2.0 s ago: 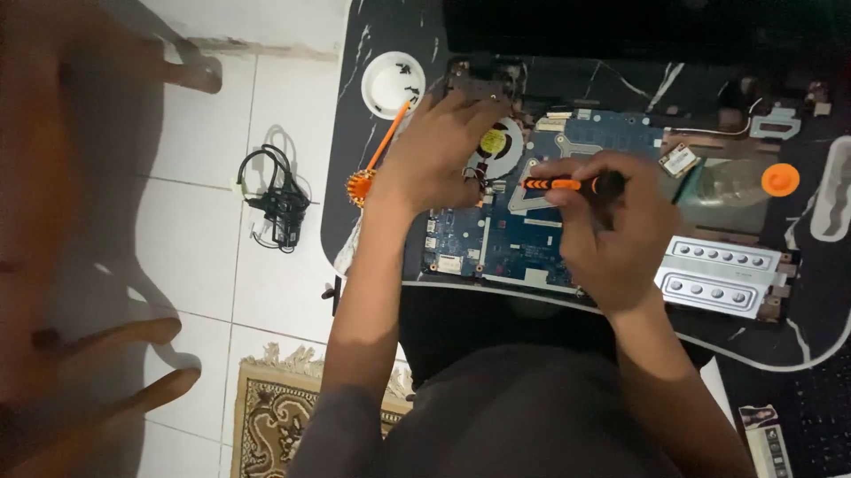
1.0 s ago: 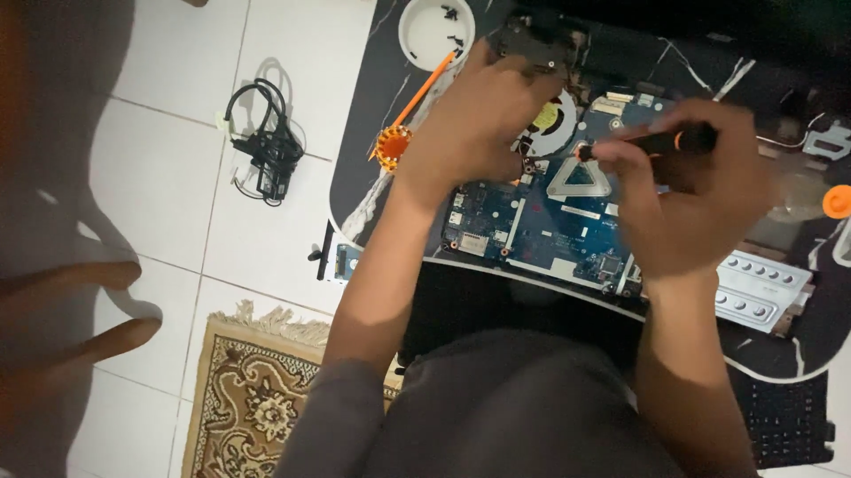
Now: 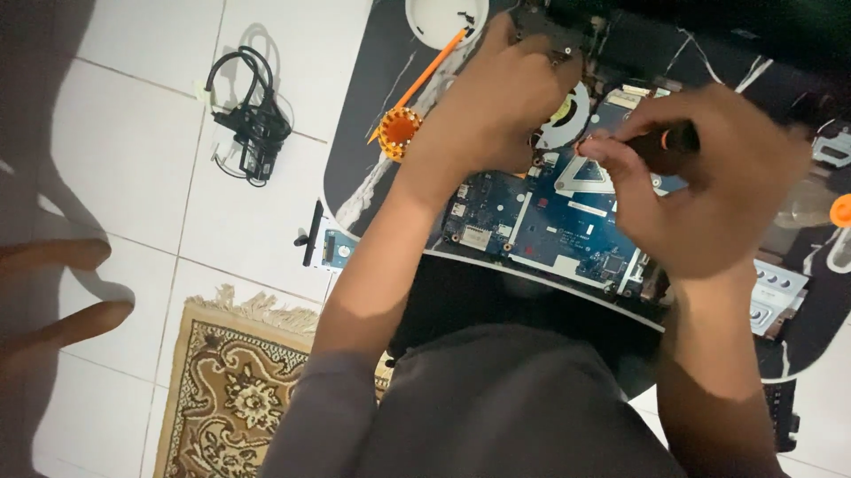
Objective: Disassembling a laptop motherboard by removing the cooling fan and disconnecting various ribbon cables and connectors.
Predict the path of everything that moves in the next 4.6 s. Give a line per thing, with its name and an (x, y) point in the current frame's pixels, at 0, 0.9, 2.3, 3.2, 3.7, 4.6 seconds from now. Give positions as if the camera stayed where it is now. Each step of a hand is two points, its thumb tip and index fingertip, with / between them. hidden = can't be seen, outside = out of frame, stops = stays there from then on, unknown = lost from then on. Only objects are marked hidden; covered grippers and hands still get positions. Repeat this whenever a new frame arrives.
orange and black screwdriver: (625, 143) (620, 147) (606, 145) (597, 152) stops
left hand: (513, 133)/(567, 64) (510, 138)/(563, 81) (518, 142)/(557, 93) (513, 177)/(526, 146) (524, 172)/(554, 118) (517, 173)/(537, 140)
right hand: (570, 128)/(628, 131) (653, 164)/(602, 122) (626, 169)/(588, 125) (639, 191)/(603, 126) (620, 152)/(615, 131) (633, 137)/(609, 123)

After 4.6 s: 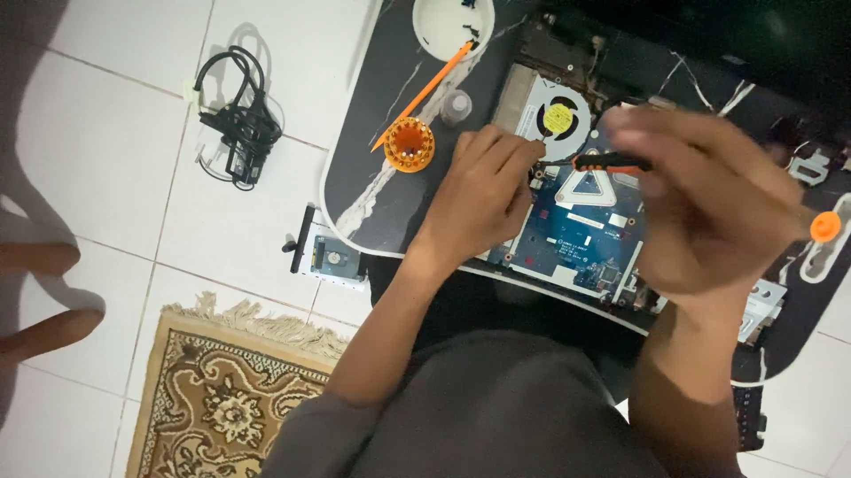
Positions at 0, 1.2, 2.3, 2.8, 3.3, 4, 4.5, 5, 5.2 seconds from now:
orange and black screwdriver: (614, 162) (629, 158) (626, 155) (733, 209) (753, 311) (665, 207) stops
left hand: (523, 183)/(545, 152) (525, 183)/(545, 153) (527, 183)/(547, 151) (521, 187)/(544, 163) (520, 172)/(537, 166) (537, 179)/(556, 169) (545, 177)/(555, 164) (543, 179)/(552, 169) (534, 184)/(552, 174)
right hand: (645, 154)/(627, 140) (677, 141)/(687, 122) (667, 148)/(679, 121) (828, 210)/(827, 172) (848, 323)/(841, 298) (707, 226)/(738, 220) (716, 220)/(742, 215) (715, 212)/(733, 218) (713, 212)/(734, 215)

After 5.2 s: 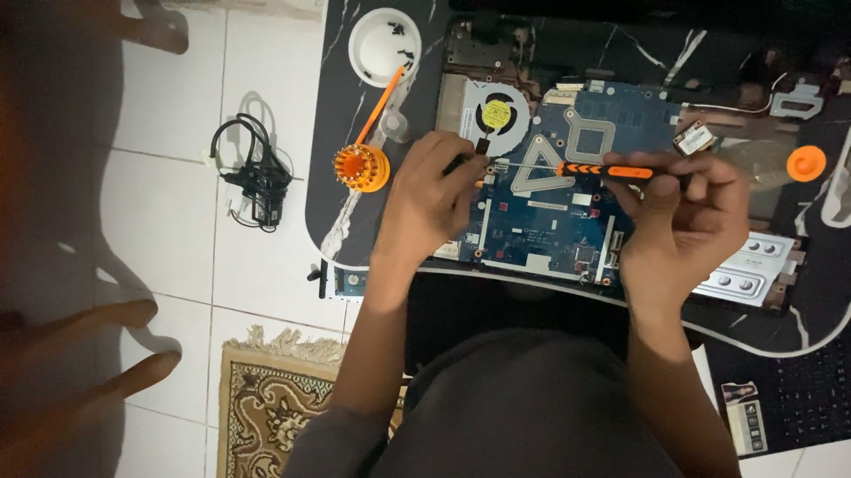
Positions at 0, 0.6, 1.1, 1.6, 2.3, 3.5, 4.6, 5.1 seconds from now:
orange and black screwdriver: (605, 170) (598, 176) (573, 175) (504, 162) (580, 144) (809, 191) (810, 189) (797, 192)
left hand: (477, 178)/(485, 166) (477, 175)/(486, 160) (478, 177)/(484, 159) (478, 177)/(483, 158) (494, 182)/(489, 140) (686, 184)/(692, 177) (680, 175)/(692, 163) (654, 191)/(682, 168)
right hand: (654, 169)/(679, 167) (646, 176)/(671, 177) (609, 167)/(609, 157) (528, 156)/(468, 137) (645, 128)/(632, 103) (764, 182)/(801, 144) (771, 189)/(804, 144) (773, 203)/(799, 147)

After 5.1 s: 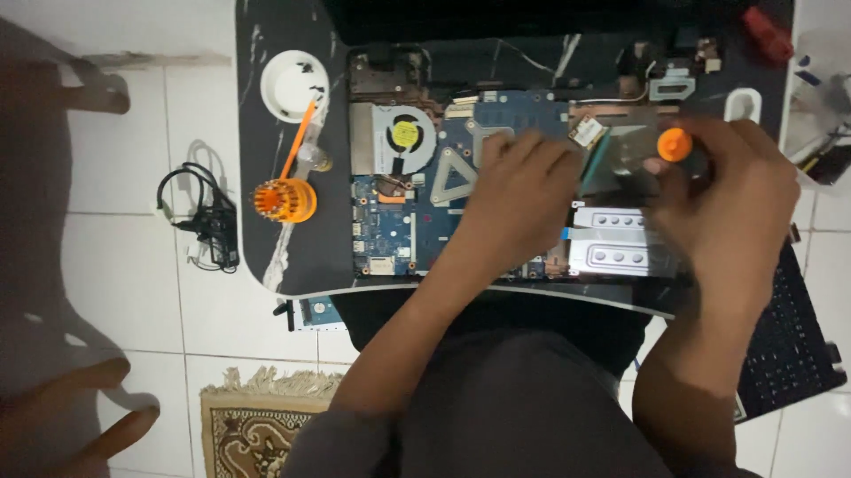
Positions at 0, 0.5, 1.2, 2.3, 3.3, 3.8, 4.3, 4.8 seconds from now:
orange and black screwdriver: (691, 166) (694, 234) (698, 332) (705, 280) (702, 284) (702, 287) (699, 290) (701, 269)
left hand: (562, 186)/(578, 161) (401, 228)/(392, 207) (430, 292)/(381, 211) (449, 282)/(395, 197) (472, 281)/(402, 200) (471, 281)/(404, 199) (473, 283)/(405, 201) (443, 240)/(397, 205)
right hand: (675, 179)/(682, 125) (646, 191)/(677, 139) (572, 201)/(595, 193) (573, 178)/(608, 203) (581, 180)/(599, 179) (591, 180)/(600, 179) (593, 180)/(603, 172) (585, 176)/(608, 173)

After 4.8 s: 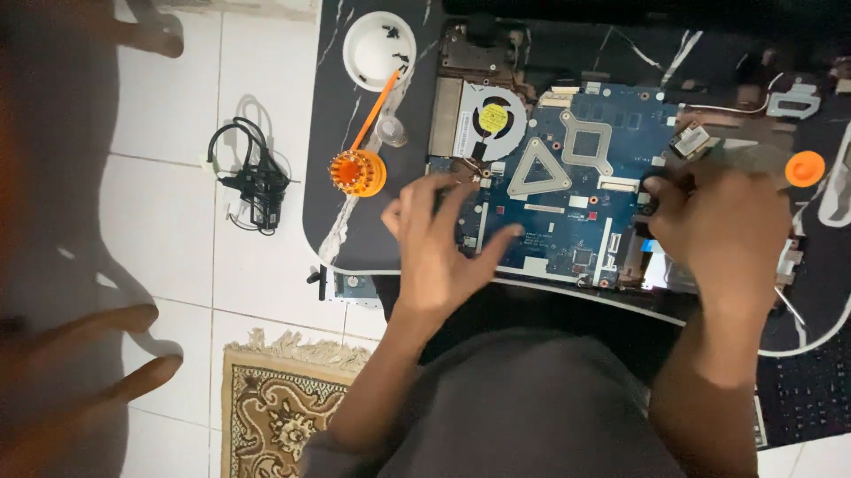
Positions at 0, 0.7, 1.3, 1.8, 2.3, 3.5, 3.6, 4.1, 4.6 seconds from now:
orange and black screwdriver: (782, 297) (658, 195) (658, 166) (625, 122) (595, 81) (834, 387) (844, 396) (816, 384) outside
silver laptop cooling fan: (492, 121) (489, 119) (488, 120) (488, 118) (514, 112) (688, 319) (703, 329) (700, 296) (594, 257)
left hand: (520, 229)/(478, 185) (462, 186)/(461, 161) (452, 182)/(449, 168) (452, 180)/(453, 167) (447, 180)/(444, 154) (612, 306)/(625, 314) (632, 320)/(644, 322) (661, 307)/(660, 268) (594, 226)/(602, 221)
right hand: (667, 182)/(692, 183) (499, 154)/(514, 74) (500, 157)/(515, 77) (527, 104)/(515, 81) (555, 101)/(549, 76) (745, 344)/(753, 326) (745, 347)/(770, 329) (753, 348)/(785, 305) outside

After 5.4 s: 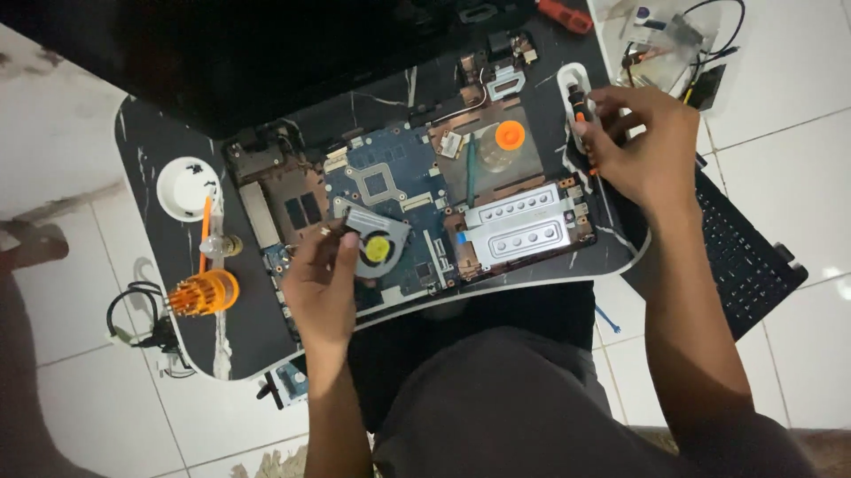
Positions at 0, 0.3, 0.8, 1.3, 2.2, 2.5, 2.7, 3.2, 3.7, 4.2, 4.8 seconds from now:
orange and black screwdriver: (585, 133) (581, 137) (595, 140) (370, 170) (384, 186) stops
silver laptop cooling fan: (375, 244) (355, 225) (356, 268) (348, 289) (320, 267) (323, 268) (331, 267) (338, 273) (344, 272) stops
small blue brush: (606, 319) (606, 319) (606, 319) (606, 319) (606, 319) (606, 319) (595, 309) hidden hidden hidden (653, 204)
left hand: (352, 242)/(344, 222) (339, 251)/(320, 226) (371, 296)/(369, 302) (369, 324)/(360, 321) (336, 317)/(334, 277) (363, 282)/(320, 251) (372, 281)/(321, 247) (381, 279)/(324, 249) stops
right hand: (583, 129)/(592, 98) (597, 143)/(599, 119) (617, 185)/(621, 145) (379, 206)/(370, 188) (718, 240)/(719, 221) (679, 270)/(676, 254) (591, 318)/(593, 300) (595, 305)/(595, 304) (606, 219)/(609, 205) (603, 221)/(602, 202) (639, 220)/(636, 216)

